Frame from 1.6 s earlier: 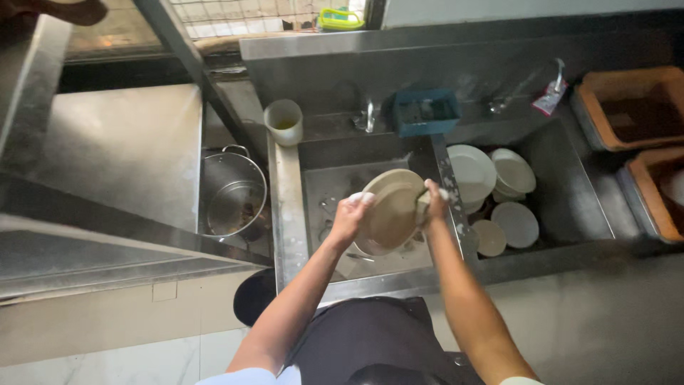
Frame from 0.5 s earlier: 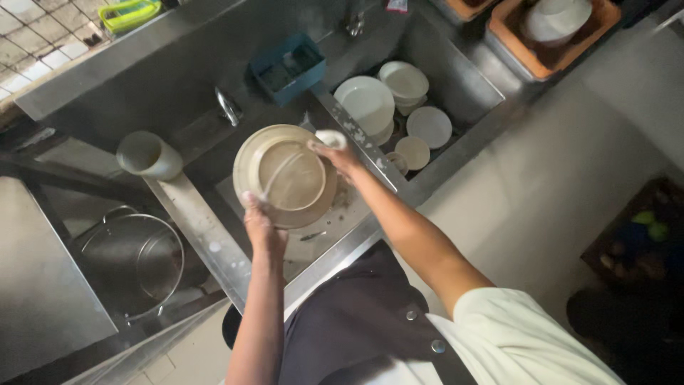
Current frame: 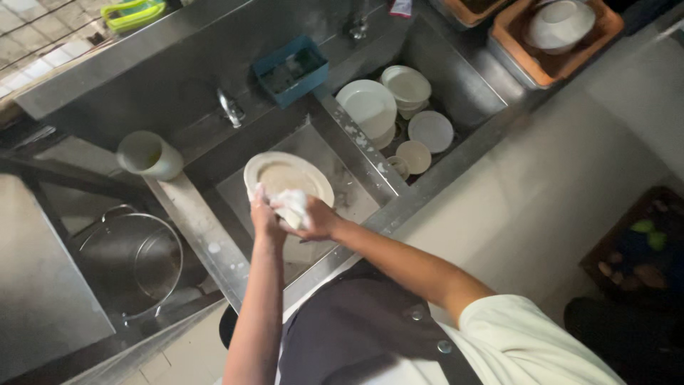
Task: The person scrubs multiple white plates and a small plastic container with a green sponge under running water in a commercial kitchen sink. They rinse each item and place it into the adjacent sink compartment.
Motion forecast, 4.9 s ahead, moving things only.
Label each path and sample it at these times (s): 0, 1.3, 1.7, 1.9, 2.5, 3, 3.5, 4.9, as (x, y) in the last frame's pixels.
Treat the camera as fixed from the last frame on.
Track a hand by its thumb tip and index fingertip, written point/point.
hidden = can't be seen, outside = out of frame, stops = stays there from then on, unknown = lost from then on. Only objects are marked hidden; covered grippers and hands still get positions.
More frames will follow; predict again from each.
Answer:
beige round plate: (289, 185) (353, 122) (372, 131) (371, 126) stops
soapy green sponge: (292, 207) (376, 144) (375, 142) (371, 144) (304, 215) (276, 207) (297, 192) (298, 205)
metal serving spoon: (306, 247) (306, 247) (306, 247) (311, 258) (298, 244) (290, 229) (279, 205) (299, 155)
left hand: (262, 186)/(269, 178) (308, 203)/(317, 198) (299, 257)/(299, 268) (307, 254)/(307, 265) (301, 240)/(302, 236) (298, 242)/(305, 235) (277, 232)/(280, 224) (294, 220)/(300, 227)
right hand: (290, 224)/(282, 203) (366, 150)/(364, 144) (372, 146)/(373, 144) (366, 153)/(369, 147) (298, 223)/(295, 211) (282, 230)/(264, 220) (282, 192)/(283, 186) (290, 190)/(292, 192)

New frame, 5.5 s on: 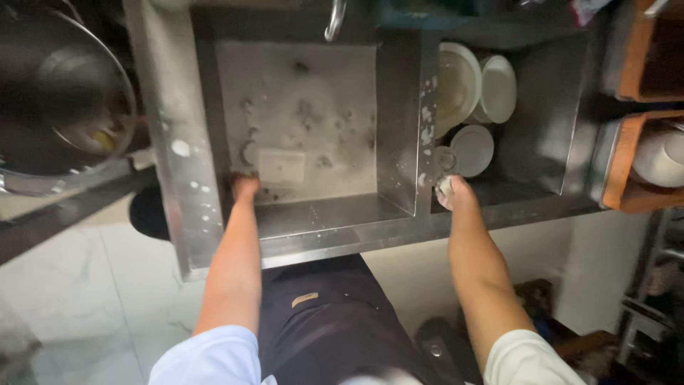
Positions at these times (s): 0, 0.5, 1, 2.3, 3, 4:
soapy green sponge: (444, 191) (442, 181) (502, 124) (330, 140) (322, 144) (326, 137)
metal serving spoon: (444, 167) (442, 168) (495, 103) stops
clear rectangular plastic container: (281, 167) (284, 165) (296, 158) (330, 140) (320, 145) (338, 152)
left hand: (257, 169)/(241, 171) (270, 176)/(264, 181) (289, 182)/(286, 187) (305, 138)/(310, 139) (317, 142)/(307, 132) (312, 148)/(307, 134)
right hand: (444, 165)/(440, 171) (442, 159)/(437, 162) (517, 107)/(501, 109) (329, 139)/(344, 119) (310, 154)/(307, 132) (313, 139)/(309, 119)

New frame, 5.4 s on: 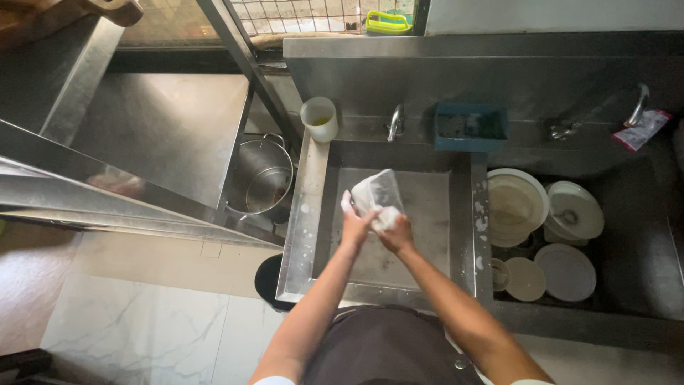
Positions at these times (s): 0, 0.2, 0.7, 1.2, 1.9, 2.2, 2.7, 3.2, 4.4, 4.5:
soapy green sponge: (387, 218) (379, 218) (373, 226) (375, 213) (386, 213) (378, 217) (376, 219) (398, 207) (381, 226) (377, 224)
clear rectangular plastic container: (377, 198) (378, 198) (380, 200) (384, 197) (382, 194) (378, 190) (388, 202) (385, 207) (393, 202) (393, 211)
left hand: (379, 208)/(354, 195) (374, 211)/(371, 209) (374, 207)/(360, 199) (374, 204)/(366, 199) (377, 203)/(360, 191) (371, 195)/(369, 196) (370, 201)/(360, 189) (365, 201)/(359, 190) (368, 206)/(363, 199) (369, 204)/(364, 196)
right hand: (371, 220)/(377, 213) (361, 226)/(370, 206) (363, 244)/(361, 218) (363, 225)/(367, 206) (379, 222)/(378, 210) (370, 226)/(372, 212) (369, 235)/(370, 216) (391, 228)/(379, 214) (376, 240)/(371, 219) (372, 239)/(368, 222)

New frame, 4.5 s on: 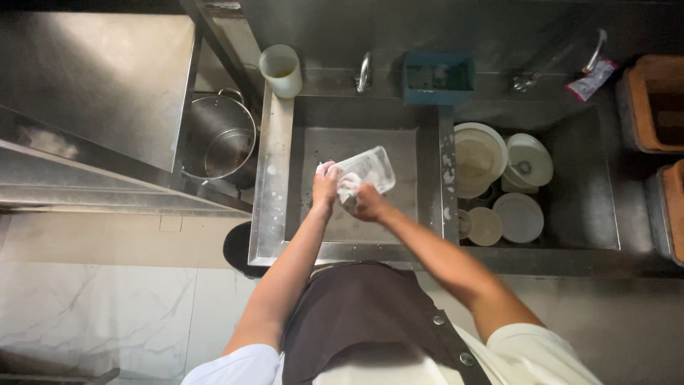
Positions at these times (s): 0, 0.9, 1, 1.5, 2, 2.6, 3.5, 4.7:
soapy green sponge: (348, 187) (375, 178) (377, 179) (386, 160) (367, 187) (357, 200) (366, 159) (383, 148)
clear rectangular plastic container: (364, 173) (360, 170) (362, 170) (366, 164) (352, 174) (350, 171) (368, 167) (363, 170)
left hand: (340, 167)/(333, 159) (348, 156)/(349, 145) (352, 159)/(352, 145) (357, 165)/(350, 148) (340, 152)/(343, 146) (335, 154)/(352, 157) (367, 163)/(372, 157) (368, 168)/(369, 158)
right hand: (344, 203)/(340, 186) (359, 190)/(360, 183) (361, 187)/(361, 180) (366, 168)/(357, 160) (349, 196)/(347, 189) (352, 202)/(340, 192) (364, 165)/(369, 143) (371, 155)/(368, 143)

